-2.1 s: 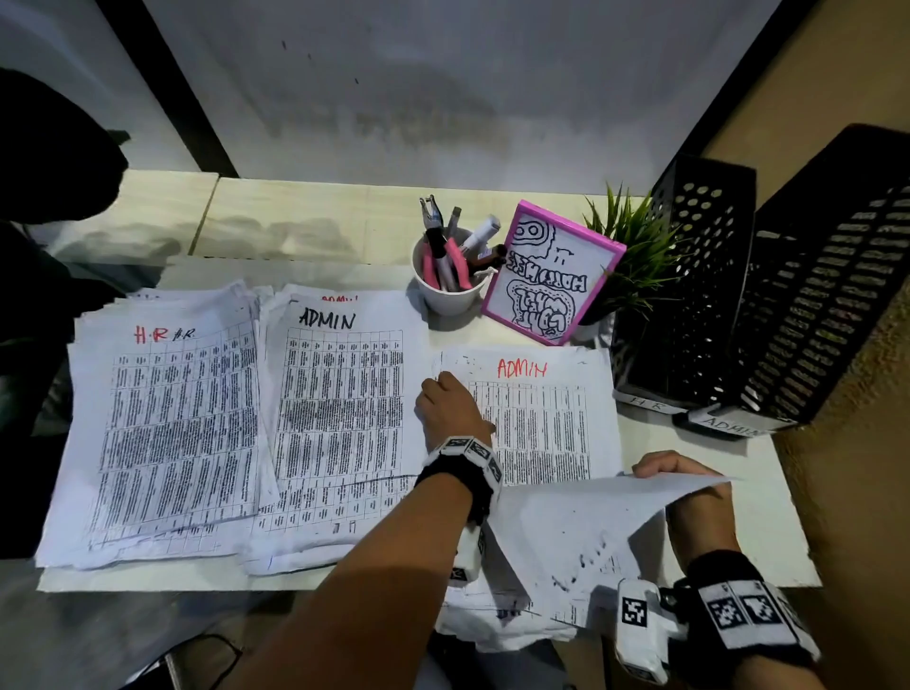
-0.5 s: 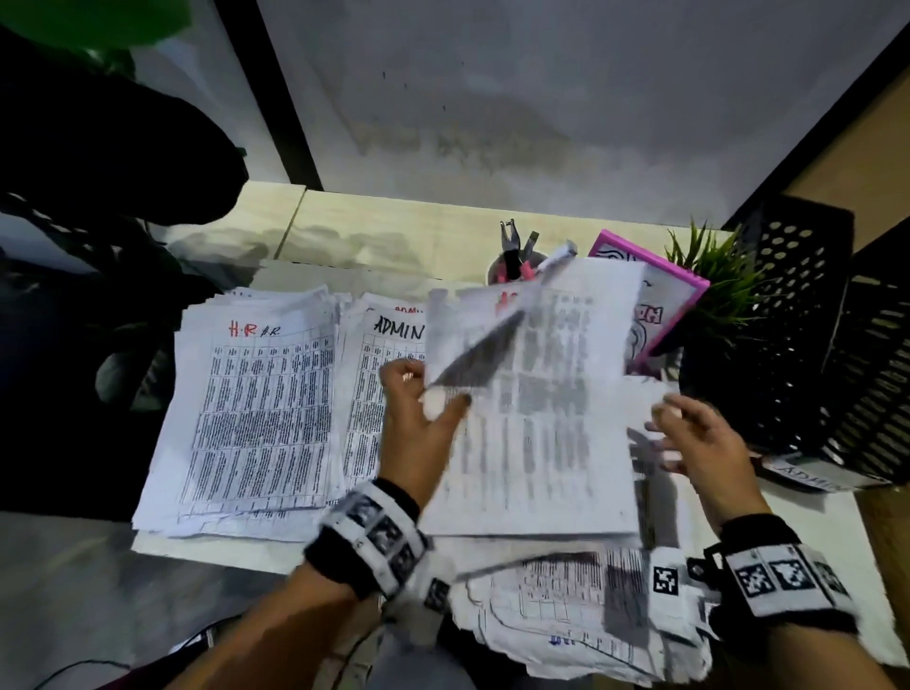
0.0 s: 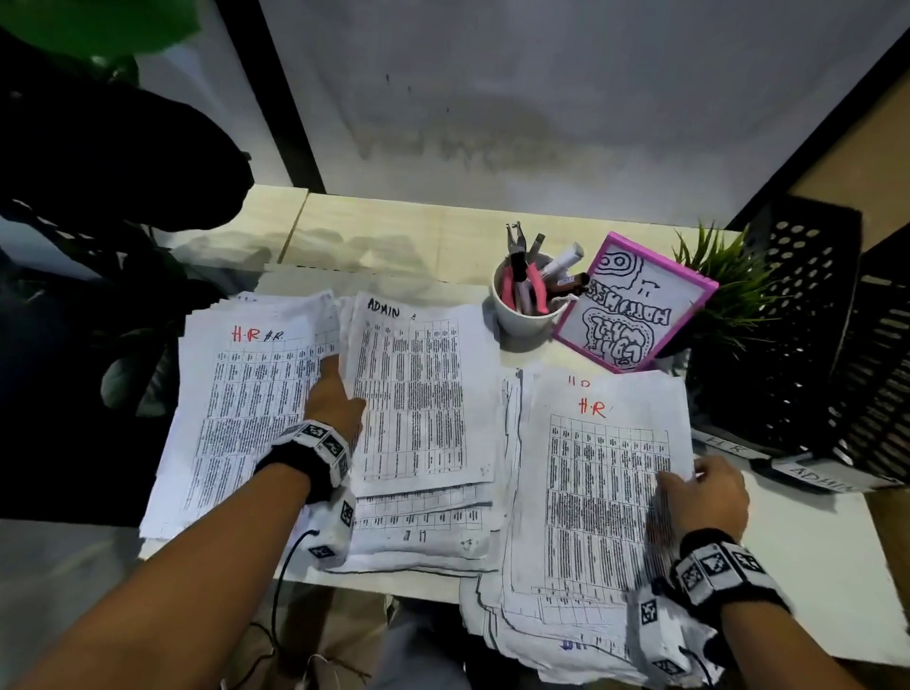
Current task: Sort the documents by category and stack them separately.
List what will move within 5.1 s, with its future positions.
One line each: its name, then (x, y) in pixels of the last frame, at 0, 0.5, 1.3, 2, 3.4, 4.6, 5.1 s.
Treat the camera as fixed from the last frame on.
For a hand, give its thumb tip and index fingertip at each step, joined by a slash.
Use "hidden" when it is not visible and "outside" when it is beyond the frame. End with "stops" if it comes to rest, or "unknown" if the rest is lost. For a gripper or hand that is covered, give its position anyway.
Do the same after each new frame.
printed sheets headed HR in red: (604, 498) (614, 486) (621, 523) (643, 489) (262, 401) (244, 417) (244, 417)
printed sheets headed ADMIN in red: hidden hidden hidden hidden (590, 489) (654, 496) (634, 500)
left hand: (358, 397)/(341, 358) (441, 389)/(424, 345) (524, 403)/(519, 412) (575, 445)/(560, 425) (215, 397)/(215, 365) (519, 416)/(517, 409) (539, 416)/(571, 414)
right hand: (665, 475)/(691, 471) (712, 477)/(712, 458) (708, 519)/(712, 508) (704, 469)/(727, 445) (640, 485)/(683, 482) (733, 534)/(728, 509) (707, 495)/(716, 480)

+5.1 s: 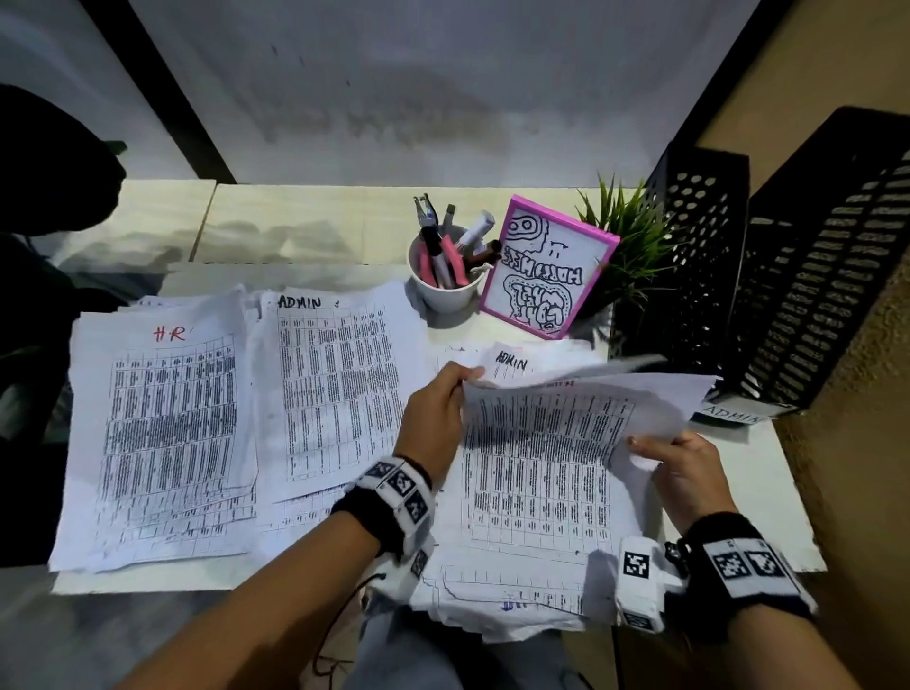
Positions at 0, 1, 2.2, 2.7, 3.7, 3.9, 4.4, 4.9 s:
printed sheets headed ADMIN in red: (555, 458) (325, 365) (320, 408) (320, 408) hidden hidden hidden hidden
printed sheet headed ADMIN in black: (519, 361) (519, 361) (570, 502) (557, 444) (317, 421) (301, 420) stops
printed sheets headed HR in red: hidden hidden (515, 475) (515, 475) (515, 475) (515, 475) (534, 468) (527, 499)
left hand: (459, 389)/(487, 382) (264, 397)/(254, 371) (481, 392)/(462, 380) (510, 440)/(488, 399) (326, 406)/(297, 365) (445, 423)/(451, 402) (475, 417)/(460, 366) (463, 447)/(472, 437)
right hand: (622, 443)/(630, 428) (584, 414)/(608, 421) (645, 467)/(645, 465) (621, 393)/(626, 385) (552, 431)/(583, 400) (571, 425)/(606, 420) (619, 430)/(620, 412) (596, 413)/(603, 416)

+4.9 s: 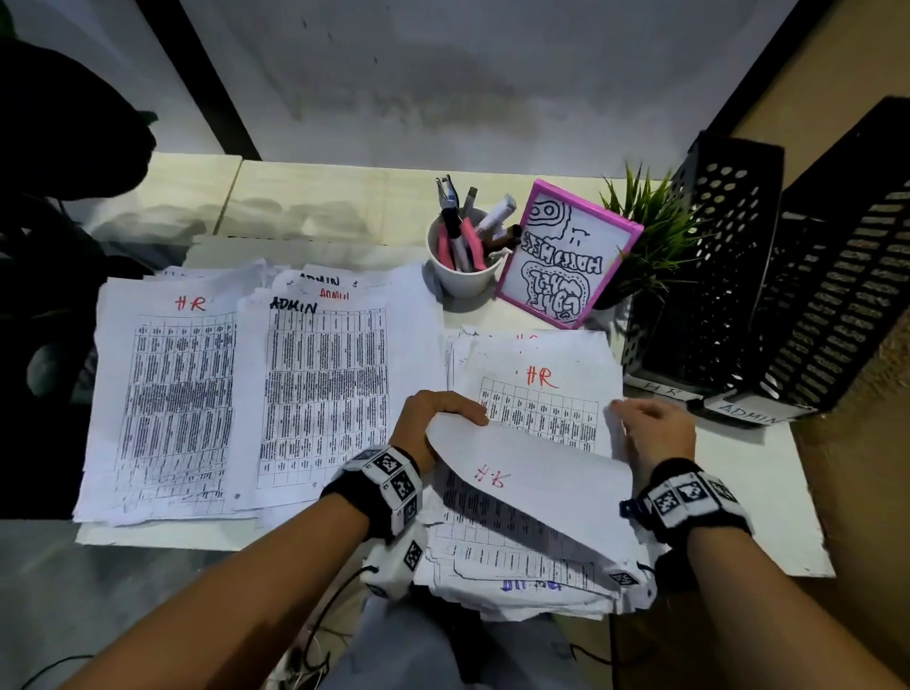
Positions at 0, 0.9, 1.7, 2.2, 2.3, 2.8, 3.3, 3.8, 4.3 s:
printed sheets headed HR in red: (533, 484) (546, 476) (461, 407) (176, 399) (183, 404) (175, 412) (162, 409) stops
printed sheets headed ADMIN in red: hidden hidden hidden (543, 448) (543, 448) (543, 448) (543, 448) (550, 445) (538, 469)
left hand: (473, 428)/(482, 420) (477, 430)/(487, 406) (401, 356)/(358, 337) (107, 365)/(93, 355) (114, 376)/(104, 355) (148, 399)/(78, 391) (255, 329)/(225, 302) (513, 408)/(485, 347) (476, 437)/(486, 420)
right hand: (608, 404)/(615, 408) (634, 413)/(634, 403) (603, 434)/(622, 427) (593, 430)/(614, 422) (593, 432)/(613, 422) (593, 435)/(621, 421) (617, 417)/(624, 419) (649, 451)/(632, 434) (594, 399)/(620, 411)

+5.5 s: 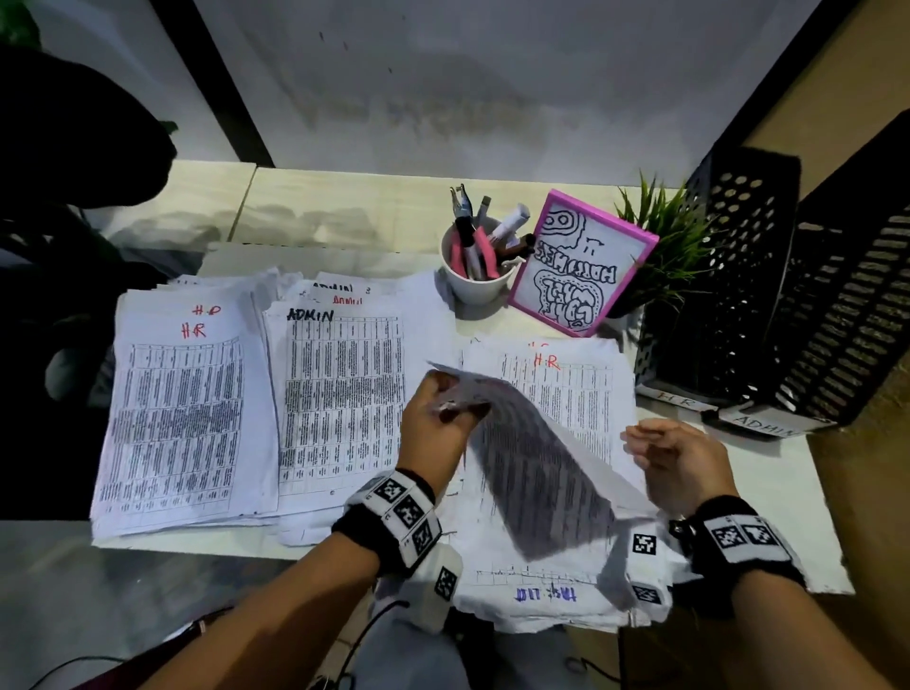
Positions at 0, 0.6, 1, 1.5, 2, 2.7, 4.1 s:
printed sheets headed ADMIN in red: (540, 455) (362, 389) (357, 381) stops
printed sheets headed HR in red: (569, 391) (569, 391) (560, 442) (560, 448) (547, 494) (560, 472) (551, 387)
left hand: (482, 409)/(471, 389) (304, 349)/(269, 330) (337, 340)/(288, 298) (485, 428)/(497, 417) (483, 444)/(487, 433) (494, 437)/(497, 423) (476, 429)/(488, 402)
right hand: (651, 448)/(641, 426) (617, 417)/(634, 420) (643, 411)/(646, 406) (657, 444)/(635, 424) (630, 418)/(640, 426) (656, 407)/(659, 402) (642, 394)/(651, 380)

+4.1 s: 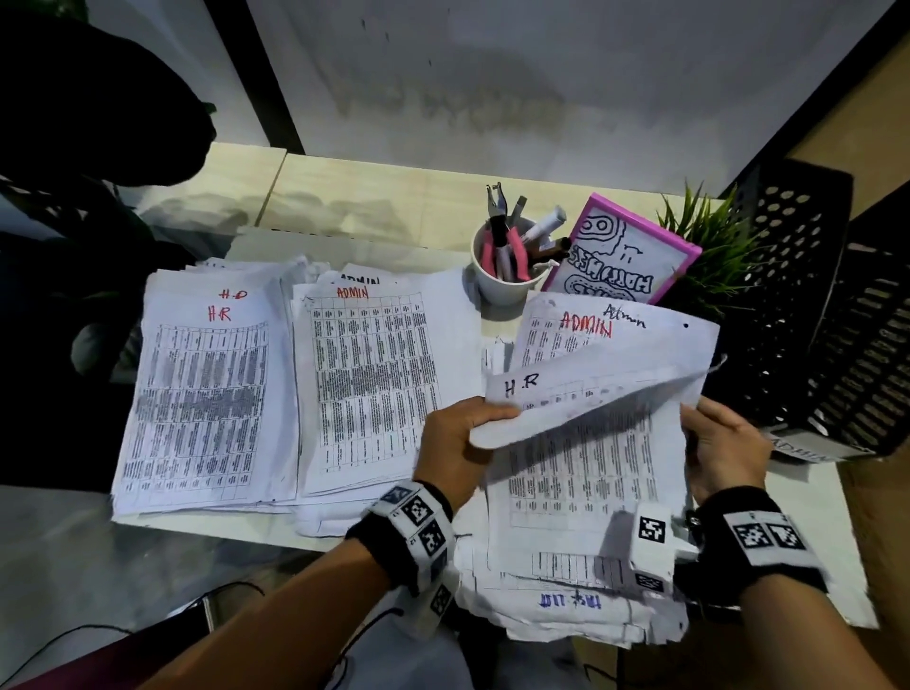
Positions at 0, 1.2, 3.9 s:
printed sheets headed HR in red: (590, 398) (225, 369) (227, 376)
printed sheets headed ADMIN Admin: (597, 334) (559, 427) (589, 482)
left hand: (502, 433)/(517, 407) (156, 354)/(143, 382) (541, 447)/(524, 409)
right hand: (673, 409)/(683, 395) (288, 411)/(310, 396) (674, 422)/(665, 413)

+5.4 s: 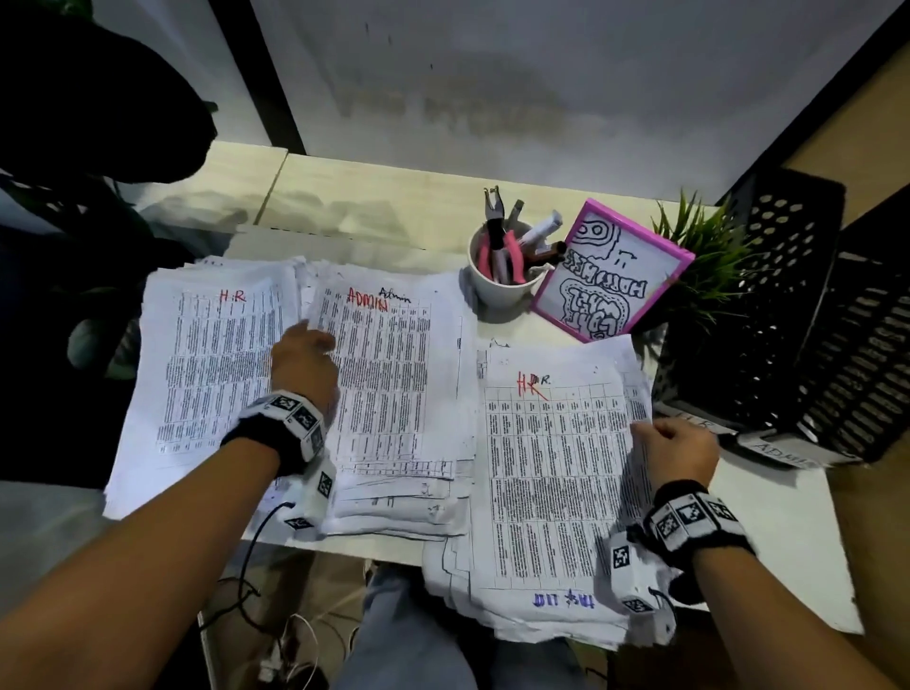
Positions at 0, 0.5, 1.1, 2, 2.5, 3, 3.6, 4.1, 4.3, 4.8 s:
printed sheets headed HR in red and black: (557, 477) (568, 481) (556, 473) (572, 496) (577, 459) (591, 459) (406, 344) (212, 363) (226, 368) (220, 375)
printed sheet headed Admin ADMIN: hidden hidden hidden hidden hidden (588, 372) (586, 406) (563, 407) (563, 409) (577, 417)
left hand: (313, 354)/(328, 337) (498, 400)/(492, 368) (505, 426)/(503, 399) (501, 464)/(521, 436) (525, 438)/(507, 396) (516, 435)/(523, 396) (343, 314)/(299, 311) (139, 342)/(148, 310) (175, 359)/(182, 339) (506, 389)/(467, 340)
right hand: (636, 422)/(641, 434) (682, 423)/(675, 413) (610, 425)/(625, 439) (634, 423)/(651, 435) (664, 429)/(667, 402) (662, 472)/(660, 457) (637, 432)/(651, 443) (615, 427)/(639, 416) (630, 421)/(641, 419) (645, 456)/(649, 440)

